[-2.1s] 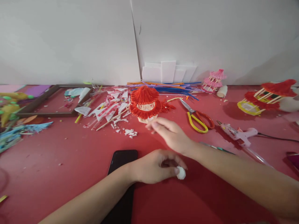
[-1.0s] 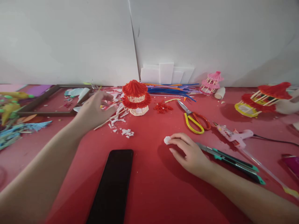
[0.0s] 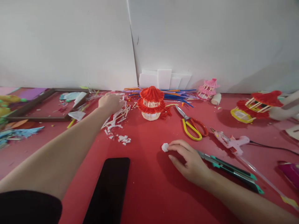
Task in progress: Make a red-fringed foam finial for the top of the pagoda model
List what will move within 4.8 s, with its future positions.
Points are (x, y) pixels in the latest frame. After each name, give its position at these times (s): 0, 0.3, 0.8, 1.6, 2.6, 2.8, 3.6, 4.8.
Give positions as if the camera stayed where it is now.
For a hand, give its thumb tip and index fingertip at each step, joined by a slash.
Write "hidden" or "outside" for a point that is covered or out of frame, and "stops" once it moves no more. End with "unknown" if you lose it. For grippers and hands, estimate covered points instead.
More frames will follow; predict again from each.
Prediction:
larger white foam disc: (165, 147) (165, 147) (163, 132) (163, 132) (163, 131) (163, 132) stops
black and green utility knife: (230, 170) (230, 170) (230, 170) (230, 170) (230, 170) (230, 170) (230, 170) (217, 160)
left hand: (124, 103)/(122, 97) (124, 101)/(121, 96) (117, 103)/(117, 95) (119, 101)/(116, 96) unknown
right hand: (172, 155)/(166, 150) (172, 156)/(166, 149) (166, 141)/(159, 139) (164, 142)/(158, 137) (164, 133)/(158, 125) (164, 135)/(159, 127) (196, 143)/(192, 135) (212, 164)/(214, 159)

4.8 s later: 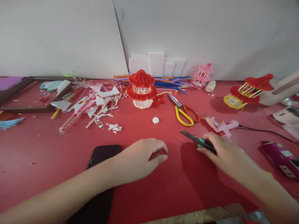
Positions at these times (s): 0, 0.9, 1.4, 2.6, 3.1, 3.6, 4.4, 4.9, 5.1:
black and green utility knife: (206, 144) (192, 148) (187, 160) (176, 157) (183, 158) (180, 143) (181, 145) (181, 147) (180, 147)
left hand: (165, 155)/(166, 153) (157, 148)/(166, 146) (158, 155)/(162, 151) (156, 157)/(159, 157) (155, 155)/(159, 151) (157, 157)/(164, 152) (164, 173)/(167, 154) (162, 166)/(163, 150) (162, 165)/(163, 151)
right hand: (201, 148)/(203, 144) (191, 146)/(183, 138) (184, 160)/(170, 143) (181, 163)/(164, 149) (186, 162)/(169, 149) (183, 151)/(167, 141) (185, 153)/(169, 142) (185, 158)/(168, 145) (185, 157)/(168, 147)

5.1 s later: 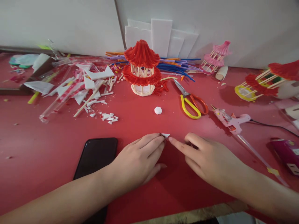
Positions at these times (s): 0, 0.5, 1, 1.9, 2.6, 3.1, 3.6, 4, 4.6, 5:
black and green utility knife: (189, 146) (188, 145) (187, 148) (184, 153) (184, 151) (185, 155) (181, 154) (184, 153) (182, 150) (187, 159)
left hand: (163, 161)/(165, 145) (162, 162)/(165, 145) (163, 161)/(165, 145) (165, 169)/(165, 142) (164, 173)/(165, 144) (166, 174)/(165, 143) (164, 165)/(164, 144) stops
right hand: (189, 153)/(170, 140) (186, 154)/(169, 139) (188, 156)/(170, 141) (189, 156)/(174, 139) (187, 158)/(170, 141) (198, 168)/(176, 150) (187, 156)/(172, 139) (190, 160)/(169, 141) (188, 157)/(169, 139) (201, 172)/(177, 155)

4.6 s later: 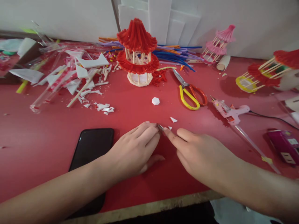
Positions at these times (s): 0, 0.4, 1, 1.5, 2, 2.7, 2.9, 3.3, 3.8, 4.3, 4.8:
small white foam piece: (159, 127) (160, 128) (162, 132) (161, 132) (159, 133) (160, 138) stops
black and green utility knife: (179, 141) (183, 149) (182, 145) (179, 146) (183, 153) (179, 152) (180, 151) (182, 151) (184, 156) (181, 156) (181, 156)
left hand: (162, 155)/(159, 136) (161, 156)/(162, 133) (160, 156)/(161, 141) (161, 155)/(158, 144) (161, 155)/(163, 139) (159, 140)/(160, 142) (157, 140)/(158, 143) (158, 145)/(154, 147) (155, 143)/(153, 144) (162, 144)/(160, 146) (160, 143)/(159, 149)
right hand: (184, 147)/(165, 130) (197, 161)/(173, 145) (184, 153)/(169, 137) (181, 151)/(165, 135) (191, 163)/(173, 144) (184, 155)/(169, 137) (182, 157)/(167, 139) (183, 156)/(166, 140) (191, 164)/(172, 146) (185, 162)/(170, 143) (186, 166)/(168, 146)

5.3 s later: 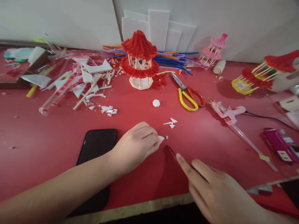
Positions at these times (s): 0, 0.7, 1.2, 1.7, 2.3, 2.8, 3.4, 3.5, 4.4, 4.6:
small white foam piece: (161, 139) (164, 137) (160, 119) (155, 99) (155, 101) stops
black and green utility knife: (186, 164) (200, 142) (208, 147) stops
tiny white foam offcuts: (171, 123) (171, 123) (171, 123) (171, 123) (171, 123) (171, 119) hidden hidden (118, 100) (118, 100)
left hand: (163, 142)/(159, 146) (164, 139)/(167, 130) (162, 120)/(158, 115) (156, 99)/(156, 94) (171, 124)/(170, 108) (183, 172)/(178, 128) (143, 130)/(129, 104) (141, 121)/(126, 98) (128, 93)/(135, 98) (136, 97)/(142, 96)
right hand: (197, 182)/(174, 159) (180, 137)/(177, 130) (175, 120)/(174, 124) (176, 120)/(171, 122) (174, 125)/(170, 128) (190, 124)/(183, 115) (185, 121)/(181, 111) (184, 121)/(180, 110) (236, 114)/(225, 109) (242, 112)/(230, 105)

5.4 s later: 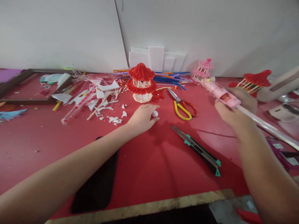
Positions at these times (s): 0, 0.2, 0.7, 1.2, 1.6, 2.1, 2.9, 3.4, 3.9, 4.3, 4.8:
larger white foam disc: (155, 114) (155, 122) (157, 130) (157, 130) (157, 130) (157, 130) (157, 128) (155, 120) (150, 114) (146, 110) (145, 111)
small white foam piece: (155, 113) (155, 122) (153, 120) (151, 120) (153, 124) hidden hidden hidden (147, 121) stops
pink hot glue gun: (221, 95) (210, 108) (186, 126) (179, 127) (179, 127) (179, 127) (179, 128) (196, 110) (201, 111) (205, 112) (204, 115)
left hand: (157, 117)/(159, 109) (157, 123)/(159, 123) (156, 123)/(155, 117) (154, 124)/(153, 119) (155, 127)/(156, 125) (149, 129)/(154, 123) (158, 130)/(157, 128) (155, 124)/(153, 118) (152, 119)/(150, 111) (148, 115)/(146, 105) (148, 116)/(144, 107)
right hand: (218, 101)/(217, 97) (205, 112)/(206, 116) (190, 129)/(187, 128) (185, 130)/(184, 131) (186, 130)/(186, 130) (186, 130)/(183, 130) (186, 131)/(184, 131) (201, 122)/(198, 117) unknown

